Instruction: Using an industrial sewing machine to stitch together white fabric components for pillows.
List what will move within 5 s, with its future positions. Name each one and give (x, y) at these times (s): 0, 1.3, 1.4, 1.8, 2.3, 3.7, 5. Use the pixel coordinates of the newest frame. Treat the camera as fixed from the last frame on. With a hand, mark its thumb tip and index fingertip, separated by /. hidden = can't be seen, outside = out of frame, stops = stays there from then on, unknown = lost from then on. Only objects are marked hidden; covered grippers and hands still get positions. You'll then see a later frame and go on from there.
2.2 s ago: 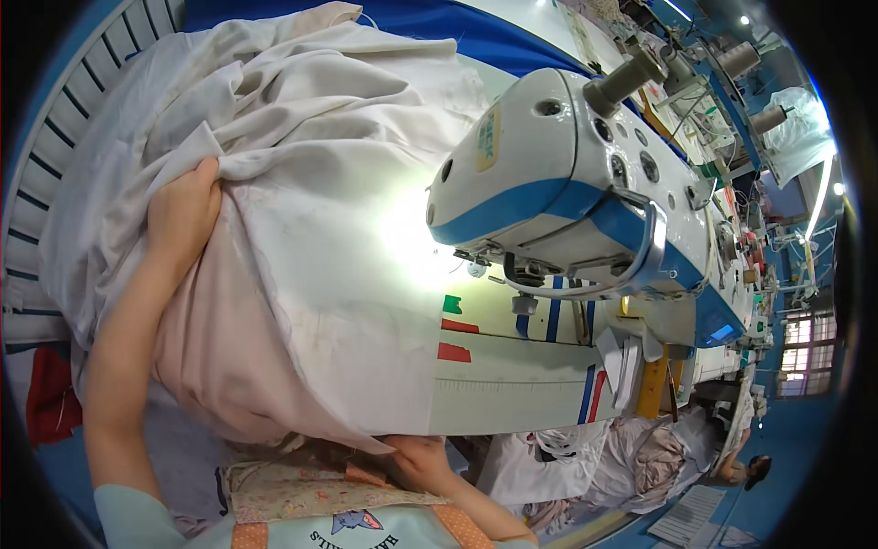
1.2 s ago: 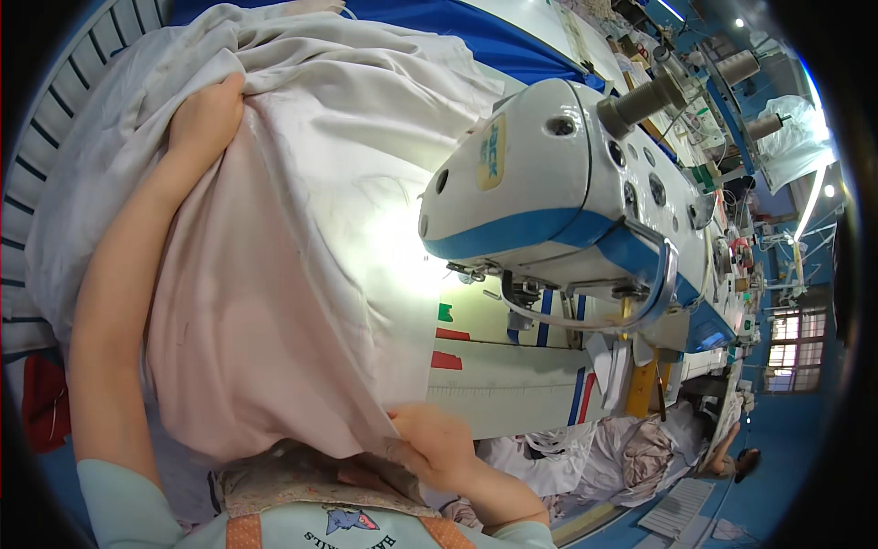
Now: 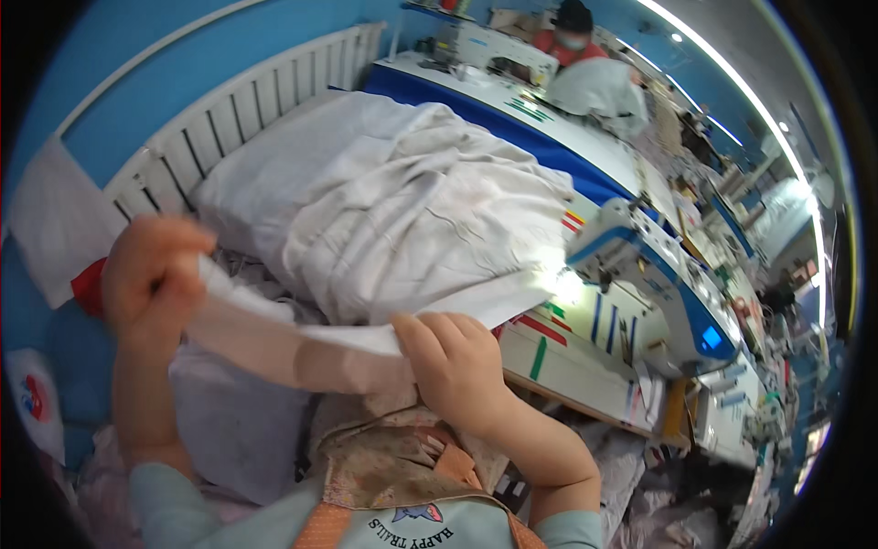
large white and pale pink fabric cover: (398, 254) (466, 258) (469, 256) (483, 251) (482, 247) (374, 263) (440, 293)
left hand: (199, 282)/(196, 249) (438, 221)/(437, 214) (444, 216)/(442, 210) (460, 199)/(456, 195) (468, 176)/(464, 171) (354, 361)/(352, 357) (381, 375)/(374, 374)
right hand: (419, 351)/(405, 321) (474, 436)/(470, 423) (477, 436)/(472, 423) (495, 429)/(489, 412) (516, 386)/(510, 367) (430, 373)/(424, 327) (439, 427)/(437, 410)

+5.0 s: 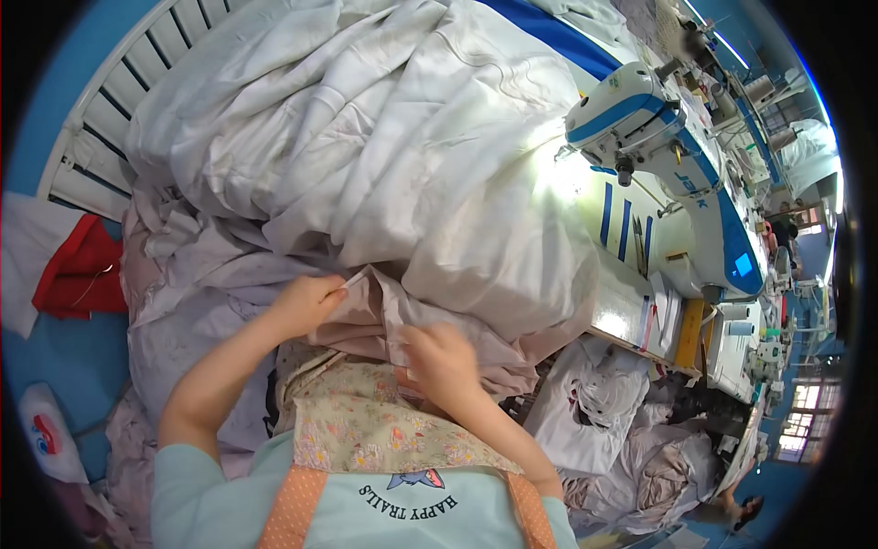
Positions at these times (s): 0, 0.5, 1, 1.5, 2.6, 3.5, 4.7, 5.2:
large white and pale pink fabric cover: (405, 185) (381, 188) (394, 206) (409, 194) (433, 184) (424, 186) (290, 148) (273, 162)
left hand: (343, 295)/(337, 294) (314, 332)/(311, 321) (225, 291)/(223, 290) (448, 361)/(454, 342) (449, 318)/(453, 315) (430, 370)/(441, 333) (37, 406)/(34, 397) (72, 421)/(71, 416)
right hand: (418, 354)/(413, 333) (478, 328)/(475, 323) (491, 371)/(476, 349) (484, 365)/(477, 340) (481, 356)/(488, 329) (452, 350)/(453, 340) (370, 247)/(359, 228) (321, 292)/(319, 285)

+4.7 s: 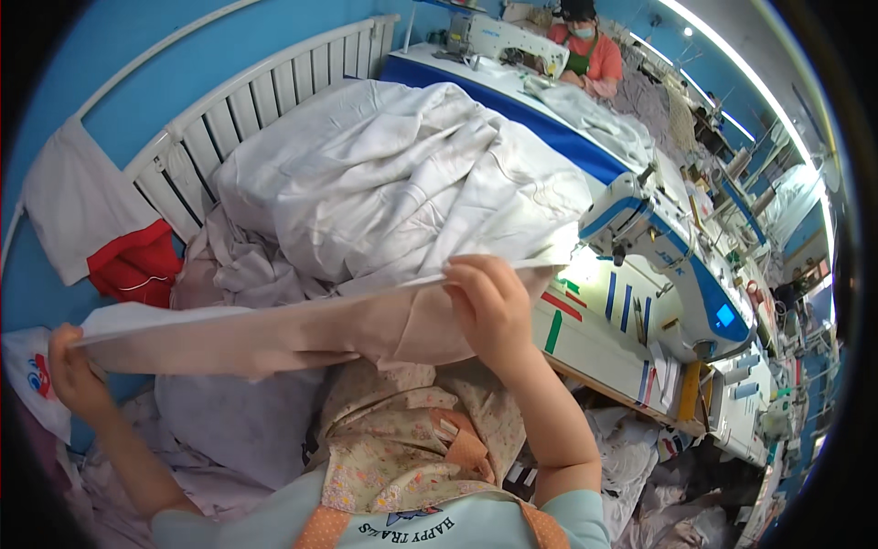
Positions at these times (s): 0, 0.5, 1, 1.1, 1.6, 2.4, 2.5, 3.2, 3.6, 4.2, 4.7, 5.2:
large white and pale pink fabric cover: (412, 220) (395, 226) (444, 262) (455, 245) (464, 244) (461, 240) (459, 240) (474, 243) (474, 244) (469, 232) (482, 227) (497, 220)
left hand: (70, 337)/(69, 328) (103, 372)/(103, 368) (431, 433)/(442, 432) (462, 403)/(474, 393) (376, 369)/(382, 374) (439, 336)/(439, 318) (450, 339)/(452, 322) (438, 279)/(441, 280) (444, 268)/(442, 265) (449, 268)/(450, 266) (475, 228)/(475, 227) (491, 199)/(489, 199)
right hand: (451, 291)/(451, 274) (411, 318)/(413, 310) (587, 308)/(577, 278) (626, 338)/(625, 310) (477, 428)/(470, 420) (485, 432)/(477, 425) (484, 432)/(478, 424) (489, 451)/(488, 437) (485, 448)/(484, 439) (487, 427)/(484, 420) (503, 411)/(503, 395) (533, 363)/(534, 344)

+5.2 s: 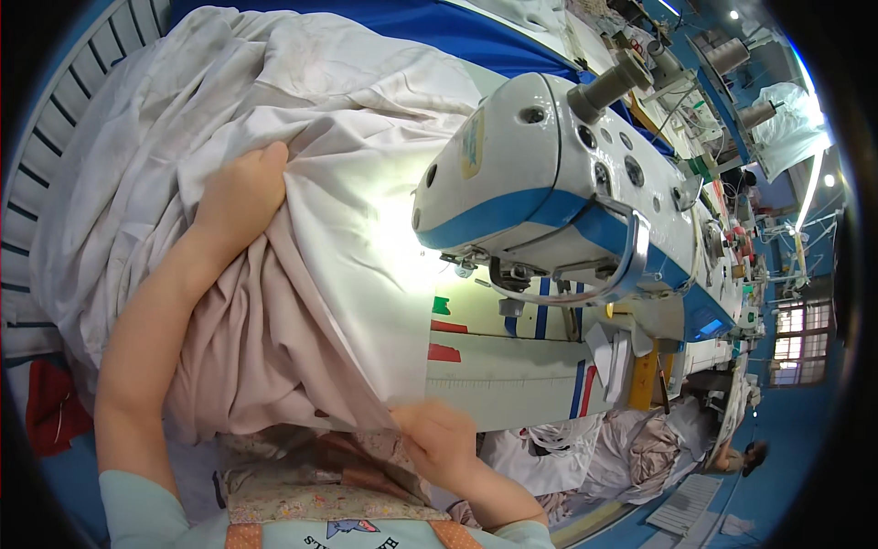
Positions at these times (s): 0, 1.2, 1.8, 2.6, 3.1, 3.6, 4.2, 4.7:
large white and pale pink fabric cover: (274, 220) (127, 408) (227, 292) (260, 233) (272, 218) (169, 319) (162, 366) (191, 378)
left hand: (273, 168)/(271, 169) outside (216, 445)/(210, 424) (233, 266)/(223, 267) (252, 194)/(241, 192) (242, 440)/(242, 418) (310, 500)/(309, 491) (305, 482)/(289, 464)
right hand: (397, 430)/(388, 414) (317, 535)/(292, 536) (386, 472)/(375, 464) (389, 457)/(380, 445) (396, 419)/(387, 401) (360, 455)/(353, 427) (349, 500)/(344, 495) (372, 522)/(369, 520)

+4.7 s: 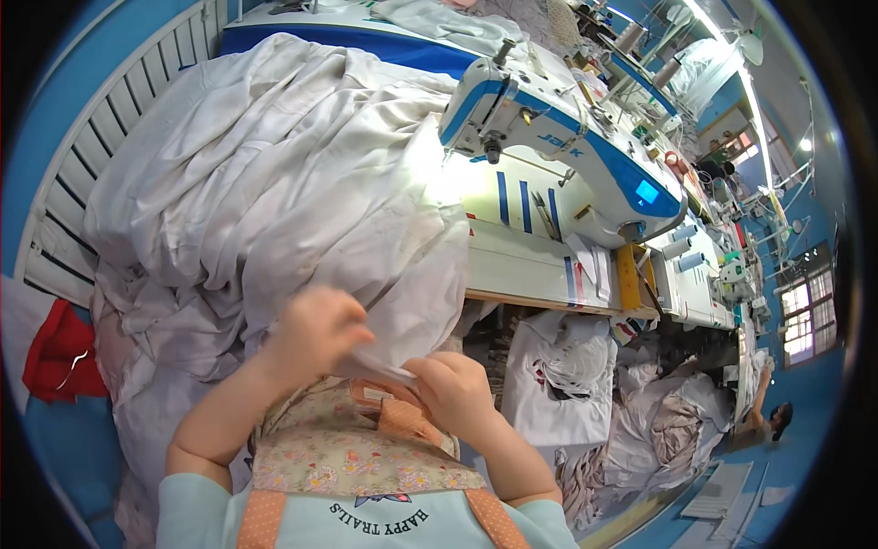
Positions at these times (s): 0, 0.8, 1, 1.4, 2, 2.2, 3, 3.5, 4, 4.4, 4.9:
large white and pale pink fabric cover: (295, 206) (315, 203) (303, 192) (304, 200) (309, 199) (313, 198) (305, 213) (307, 198) (300, 189) (306, 186) (311, 182)
left hand: (357, 322)/(348, 299) (280, 29)/(267, 26) (273, 163)/(271, 129) (269, 142)/(261, 135) (282, 128)/(276, 122) (289, 118)/(283, 113) (382, 297)/(392, 238) (383, 339)/(397, 326) (240, 205)/(235, 199) (274, 155)/(279, 135) (405, 278)/(427, 263)
right hand: (413, 379)/(412, 363) (415, 406)/(405, 401) (408, 393)/(399, 390) (401, 381)/(394, 378) (421, 358)/(415, 349) (426, 362)/(420, 349) (435, 329)/(425, 314) (436, 336)/(430, 327) (430, 346)/(426, 338) (420, 351)/(421, 339) (422, 358)/(423, 344)

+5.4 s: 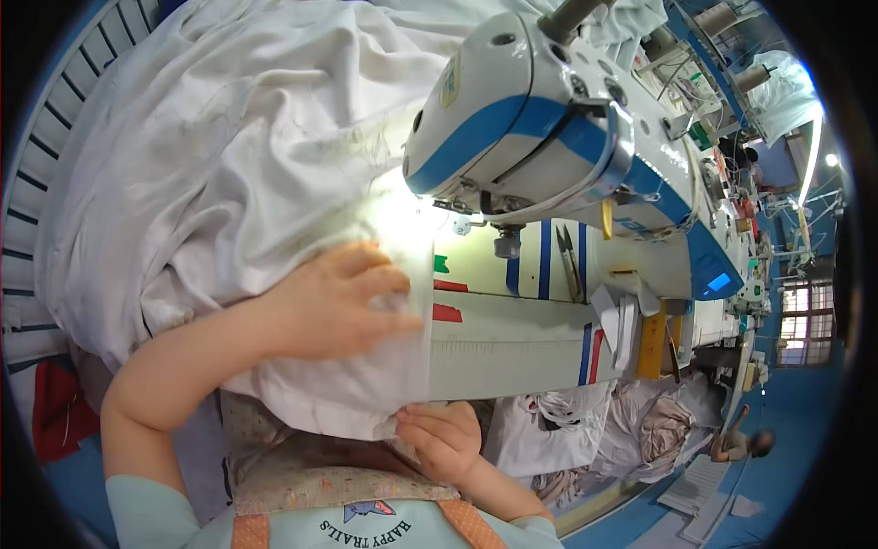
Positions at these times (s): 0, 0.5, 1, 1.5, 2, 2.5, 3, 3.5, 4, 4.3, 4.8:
large white and pale pink fabric cover: (254, 213) (250, 207) (235, 183) stops
small white printed care label: hidden hidden hidden hidden hidden (616, 305) (447, 338) (419, 358) (417, 380) (404, 380) (405, 383)
left hand: (371, 332)/(407, 325) (372, 314)/(407, 305) (353, 321)/(396, 299) (351, 318)/(396, 297) (354, 316)/(400, 296) (359, 318)/(402, 297) (442, 355)/(431, 340) (390, 382)/(394, 380) (387, 395)/(380, 390) (375, 390)/(371, 381) (385, 380)/(396, 368)
right hand: (408, 435)/(403, 426) (410, 435)/(404, 417) (406, 435)/(402, 417) (602, 316)/(602, 319) (603, 313)/(603, 314) (615, 318)/(612, 317) (465, 343)/(459, 338) (438, 378)/(443, 373) (425, 372)/(433, 369) (425, 376)/(429, 373) (425, 386)/(426, 391)

